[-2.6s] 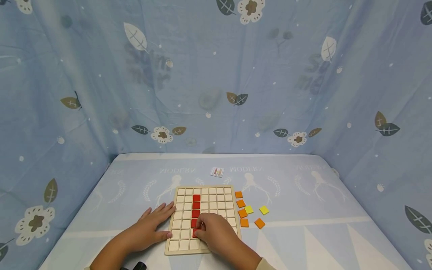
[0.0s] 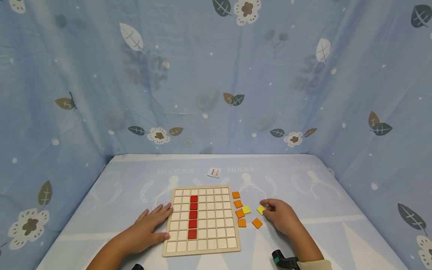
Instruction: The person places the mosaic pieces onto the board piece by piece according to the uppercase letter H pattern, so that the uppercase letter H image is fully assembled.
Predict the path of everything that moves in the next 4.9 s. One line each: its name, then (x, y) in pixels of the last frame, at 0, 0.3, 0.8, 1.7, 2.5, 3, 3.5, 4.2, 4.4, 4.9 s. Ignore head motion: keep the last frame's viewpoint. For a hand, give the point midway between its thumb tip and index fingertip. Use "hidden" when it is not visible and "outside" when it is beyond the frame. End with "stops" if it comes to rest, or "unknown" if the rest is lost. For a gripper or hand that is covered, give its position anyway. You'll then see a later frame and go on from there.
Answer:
yellow square tile: (261, 210) (261, 211) (251, 205) (204, 212) stops
right hand: (260, 210) (261, 211) (250, 205) (203, 209) (202, 211) (201, 214) (225, 201) (248, 209) stops

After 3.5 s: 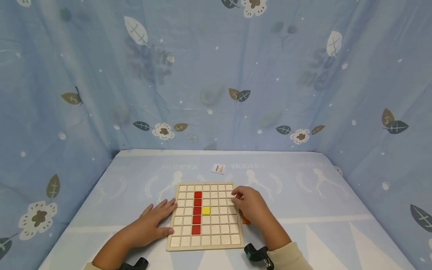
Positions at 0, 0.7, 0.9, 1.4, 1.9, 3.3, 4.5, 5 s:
yellow square tile: (250, 207) (250, 207) (250, 206) (251, 206) (252, 205) (215, 210) stops
right hand: (229, 198) (252, 206) (252, 207) (251, 206) (251, 203) (215, 209) (241, 200) (241, 202)

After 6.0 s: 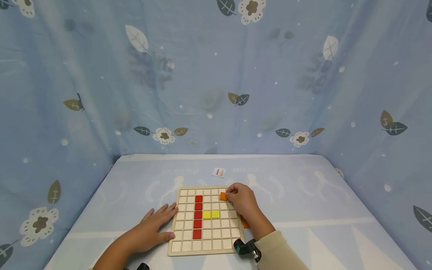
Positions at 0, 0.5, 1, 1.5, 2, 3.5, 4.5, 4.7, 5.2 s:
orange square tile: (241, 196) (241, 196) (241, 196) (241, 196) (242, 196) (224, 204) stops
right hand: (224, 194) (223, 196) (241, 191) (242, 196) (243, 196) (224, 203) (224, 207) (231, 200) (244, 214)

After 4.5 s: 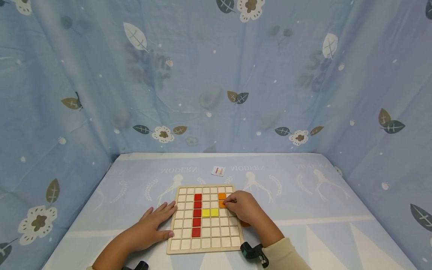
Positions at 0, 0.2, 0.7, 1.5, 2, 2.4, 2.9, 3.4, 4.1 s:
orange square tile: (243, 214) (243, 214) (243, 214) (245, 213) (242, 207) (226, 206) (224, 210) stops
right hand: (223, 205) (230, 199) (243, 212) (244, 211) (241, 205) (227, 204) (224, 208) stops

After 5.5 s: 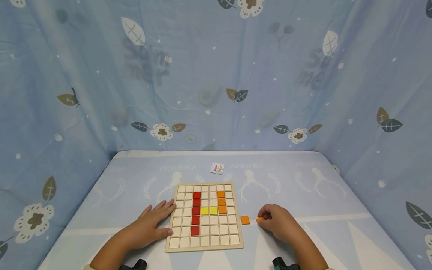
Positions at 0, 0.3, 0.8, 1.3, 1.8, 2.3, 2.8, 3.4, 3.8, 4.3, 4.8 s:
orange square tile: (260, 220) (259, 220) (260, 222) (260, 222) (232, 212) (224, 217) stops
right hand: (257, 223) (256, 223) (258, 220) (258, 218) (230, 209) (222, 213) (222, 217) (222, 219) (224, 218) (243, 216) (246, 220)

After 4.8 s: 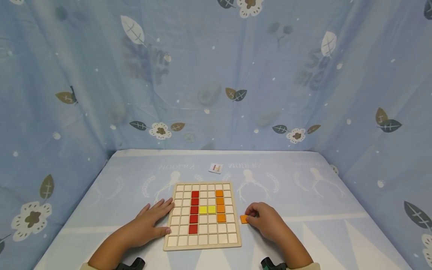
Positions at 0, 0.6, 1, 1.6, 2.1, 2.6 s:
orange square tile: (244, 219) (244, 218) (237, 219) (223, 226) (222, 227) hidden
right hand: (244, 219) (244, 216) (237, 217) (223, 225) (222, 227) unknown

